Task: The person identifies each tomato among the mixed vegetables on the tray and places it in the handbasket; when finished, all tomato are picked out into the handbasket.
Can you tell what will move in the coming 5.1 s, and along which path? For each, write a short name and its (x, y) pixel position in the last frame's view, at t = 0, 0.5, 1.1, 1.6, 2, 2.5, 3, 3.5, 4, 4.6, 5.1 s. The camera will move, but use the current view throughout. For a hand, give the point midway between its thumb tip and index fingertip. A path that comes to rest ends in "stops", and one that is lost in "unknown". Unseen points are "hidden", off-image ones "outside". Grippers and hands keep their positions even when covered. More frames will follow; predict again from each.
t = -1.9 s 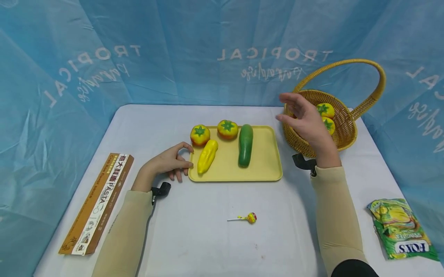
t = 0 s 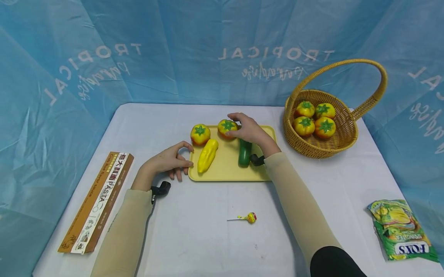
yellow-red tomato: (228, 129) (227, 128) (226, 129) (226, 125) (236, 124) (268, 120) (306, 121) (314, 129) (310, 139) stops
right hand: (223, 125) (222, 126) (220, 128) (222, 123) (231, 123) (265, 120) (302, 119) (311, 126) (310, 127) (310, 123) (279, 109)

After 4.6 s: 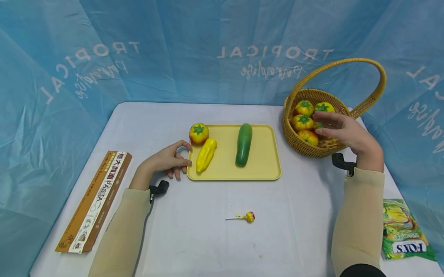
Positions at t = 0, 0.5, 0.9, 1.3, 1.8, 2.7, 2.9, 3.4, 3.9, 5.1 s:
yellow-red tomato: (199, 133) (199, 133) (199, 133) (199, 133) (199, 133) (199, 133) (199, 133) (199, 133) (199, 133) (228, 116)
right hand: (309, 122) (278, 108) (238, 102) (210, 113) (200, 123) (195, 127) (195, 128) (193, 129) (193, 130) (224, 113)

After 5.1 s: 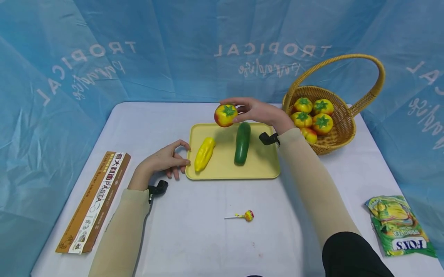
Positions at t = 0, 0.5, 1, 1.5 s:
yellow-red tomato: (225, 115) (259, 117) (306, 114) (327, 123)
right hand: (222, 112) (256, 115) (304, 111) (325, 117)

